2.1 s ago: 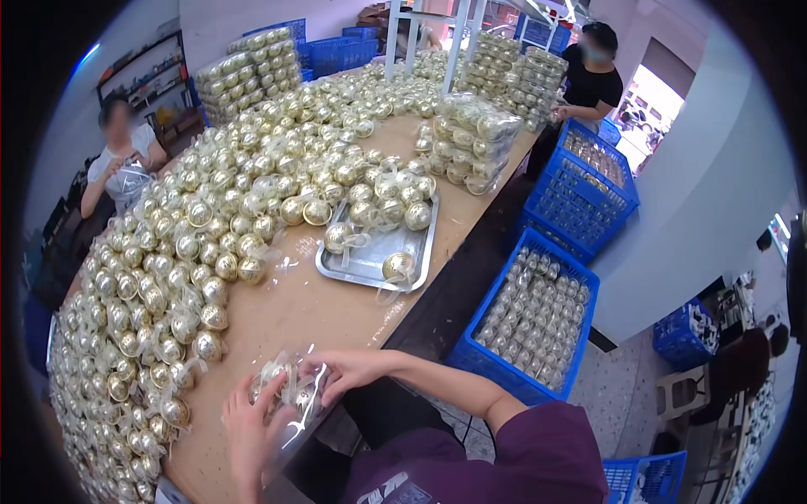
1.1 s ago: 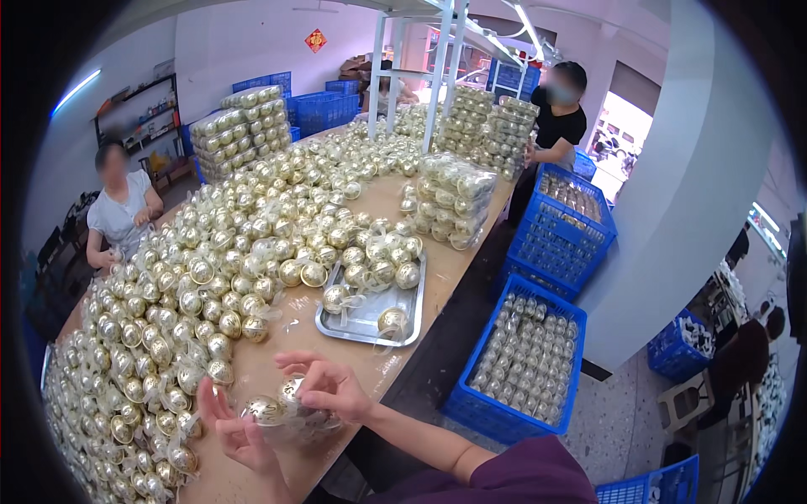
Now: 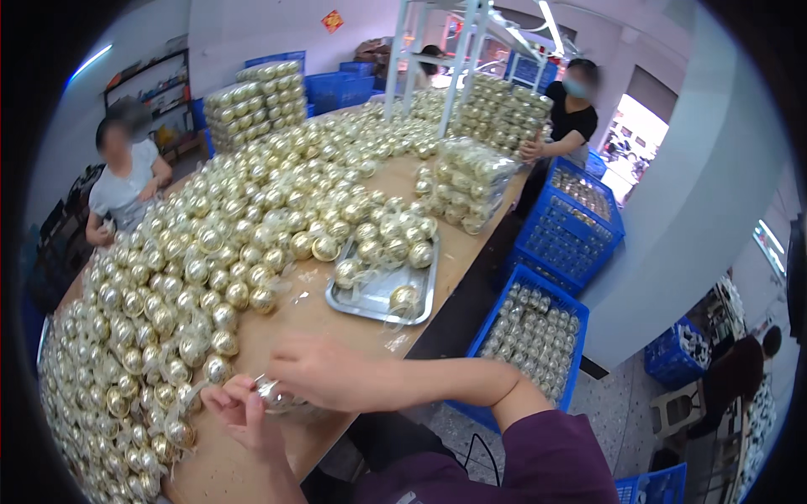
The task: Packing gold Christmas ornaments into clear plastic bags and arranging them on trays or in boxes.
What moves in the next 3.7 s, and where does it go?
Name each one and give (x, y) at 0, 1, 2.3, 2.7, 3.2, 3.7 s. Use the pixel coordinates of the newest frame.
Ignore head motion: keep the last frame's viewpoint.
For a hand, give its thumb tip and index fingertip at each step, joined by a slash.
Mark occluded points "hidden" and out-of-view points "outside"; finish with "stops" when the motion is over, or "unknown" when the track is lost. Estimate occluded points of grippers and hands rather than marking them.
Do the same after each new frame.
clear box of gold ornaments: (284, 394) (261, 418) (322, 384) (416, 256) (492, 123) (485, 140)
left hand: (255, 399)/(228, 395) (279, 386)/(246, 396) (292, 401)/(280, 390) (355, 247)/(352, 244) (426, 135)/(422, 142) (429, 146)/(441, 162)
right hand: (285, 396)/(278, 376) (306, 384)/(300, 369) (322, 404)/(308, 364) (404, 348)/(438, 260) (498, 151)/(508, 125) (518, 193)/(506, 185)

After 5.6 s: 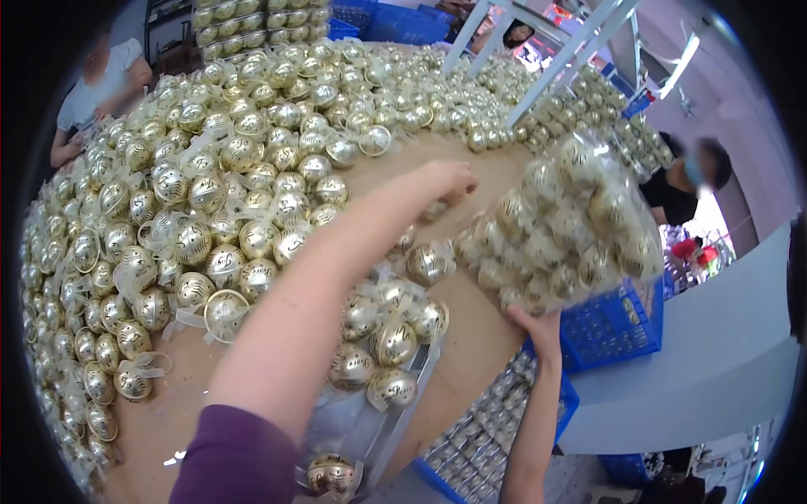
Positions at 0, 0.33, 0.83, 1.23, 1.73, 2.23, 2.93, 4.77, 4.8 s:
clear box of gold ornaments: (612, 202) (581, 142) (555, 117) (555, 117) (562, 117) (572, 117) (547, 135) stops
stack of clear ornament boxes: (561, 233) (545, 176) (507, 156) (522, 155) (528, 155) (551, 145) (528, 156) stops
clear box of gold ornaments: (498, 267) (492, 219) (470, 194) (484, 193) (472, 197) stops
left hand: (460, 205)/(469, 195) (409, 208)/(422, 188) (175, 461)/(168, 416) (192, 413)/(191, 353) (474, 105)/(464, 125) (504, 88)/(494, 112) (457, 134)/(438, 140) (501, 148)/(464, 128) (500, 152)/(462, 133)
right hand: (508, 314)/(540, 278) (498, 250)/(535, 216) (486, 231)/(540, 214) (505, 207)/(556, 191) (500, 209)/(536, 189) (518, 200)/(536, 188) (513, 231)/(537, 224) outside outside

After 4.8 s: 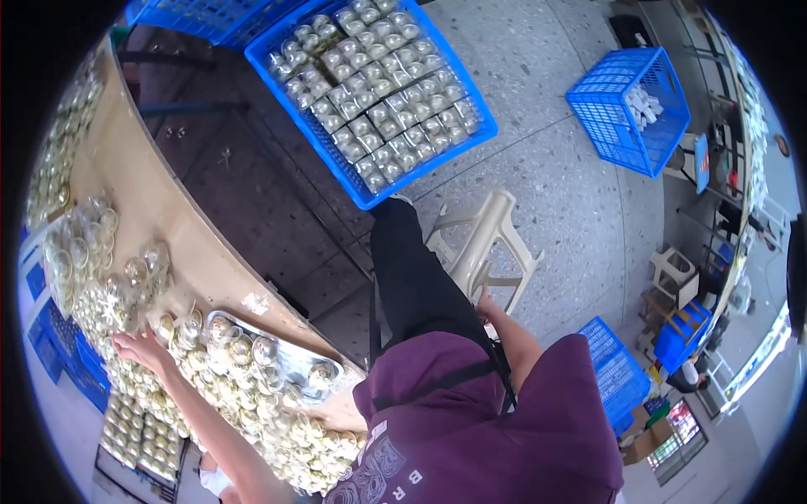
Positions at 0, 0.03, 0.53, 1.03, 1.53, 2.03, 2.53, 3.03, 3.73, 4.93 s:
clear box of gold ornaments: (139, 280) (139, 280) (139, 280) (139, 280) (139, 280) (166, 265) (156, 249) (154, 245) (159, 258) (155, 251)
beige plastic stool: (485, 252) (486, 250) (485, 245) (482, 258) (461, 260) stops
left hand: (113, 336)/(115, 336) (115, 333)/(117, 333) (123, 326)/(123, 327) (115, 348)/(113, 345) (140, 352)/(126, 361) (146, 324)/(139, 326) (133, 303)/(138, 308) (127, 305)/(128, 317) (124, 307)/(130, 320) (123, 304)/(126, 314)
right hand: (462, 302)/(480, 293) (464, 304)/(478, 293) (471, 307)/(474, 310) (492, 264)/(491, 272) (498, 244)/(504, 248) (151, 269)/(135, 264) (117, 263)/(102, 258) (113, 269)/(107, 264) (134, 295)/(126, 295) (120, 284)/(114, 288)

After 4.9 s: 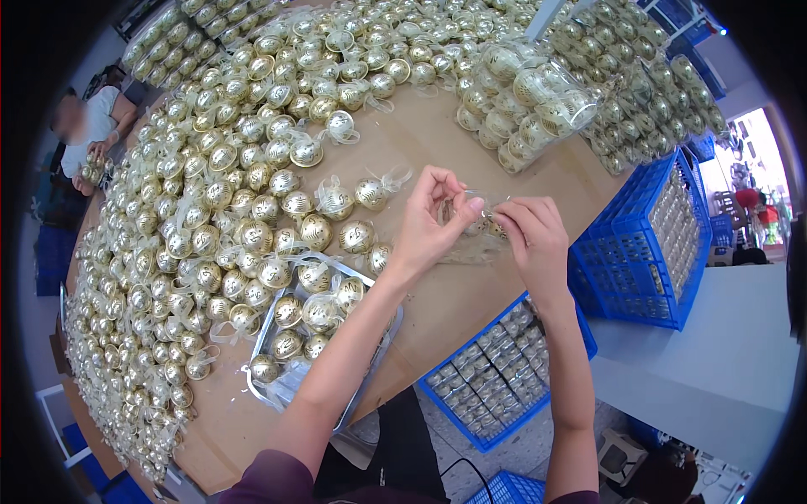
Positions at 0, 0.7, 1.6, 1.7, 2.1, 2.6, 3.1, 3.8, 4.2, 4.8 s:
clear box of gold ornaments: (474, 229) (484, 230) (474, 242) (479, 241) (473, 245) (473, 236) (481, 240) (468, 241) stops
left hand: (481, 206)/(458, 191) (475, 215)/(465, 189) (477, 225)/(473, 215) (483, 232)/(481, 217) (456, 264)/(477, 246) (473, 238)/(484, 209) (489, 258)/(483, 207) (481, 255)/(481, 233) (487, 242)/(485, 249) (479, 242)/(481, 257)
right hand: (503, 218)/(506, 208) (501, 224)/(511, 197) (501, 250)/(501, 224) (512, 245)/(511, 220) (489, 275)/(493, 248) (497, 261)/(500, 238) (534, 234)/(527, 206) (512, 230)/(510, 220) (498, 253)/(502, 246) (489, 270)/(495, 263)

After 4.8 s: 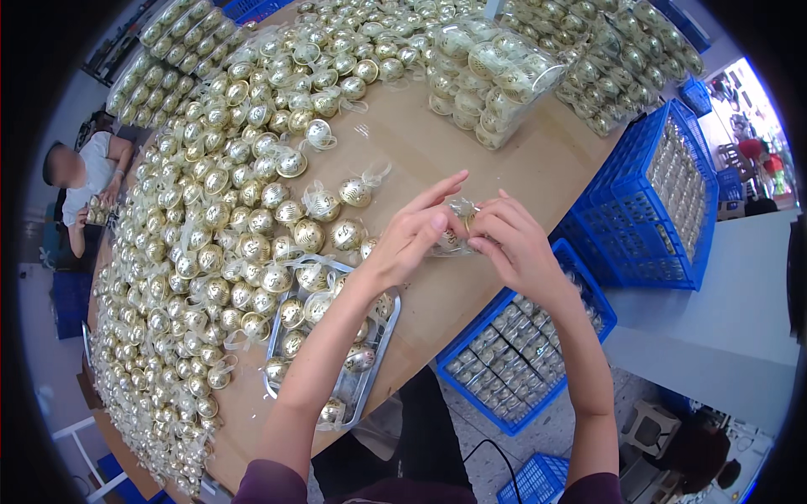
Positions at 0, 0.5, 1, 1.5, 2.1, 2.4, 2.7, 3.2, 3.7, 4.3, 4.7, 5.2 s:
clear box of gold ornaments: (456, 227) (465, 229) (466, 229) (465, 228) (462, 230) (463, 234) (463, 235) (470, 238) (471, 226) (440, 146) (428, 143) (428, 143)
left hand: (448, 220)/(462, 236) (461, 213)/(461, 231) (466, 204)/(459, 228) (455, 218)/(450, 216) (449, 206)/(451, 212) (447, 205)/(450, 210) (443, 207)/(451, 215) (445, 210)/(449, 222) (456, 220)/(457, 189) (407, 121)/(401, 113) (366, 110)/(363, 108) (209, 428)/(196, 409)
right hand: (473, 247)/(477, 239) (483, 236)/(485, 233) (483, 229)/(486, 225) (477, 224)/(481, 219) (483, 235)/(488, 218) (480, 239)/(483, 224) (479, 240)/(481, 230) (480, 235)/(484, 219) (515, 195)/(498, 190) (541, 254)/(543, 234) (491, 319)/(494, 305) (477, 312)/(476, 298)

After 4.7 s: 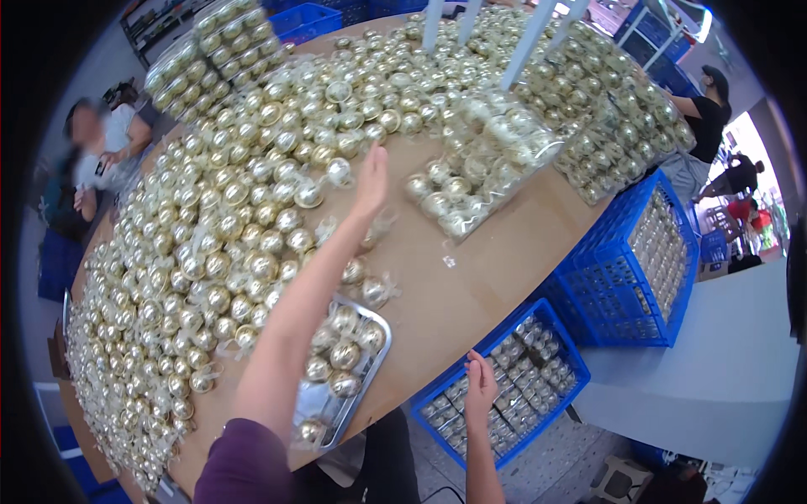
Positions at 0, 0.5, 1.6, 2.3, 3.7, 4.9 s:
empty clear plastic box: hidden hidden (209, 503) (235, 479) (176, 473) (197, 473)
left hand: (383, 159)/(379, 155) (181, 428)/(172, 406) outside outside (185, 488)/(165, 465) (178, 465)/(159, 460)
right hand: (468, 364)/(473, 351) (456, 357)/(455, 345) (221, 492)/(218, 488) (252, 471)/(239, 449) (192, 483)/(193, 474) (188, 457)/(186, 451)

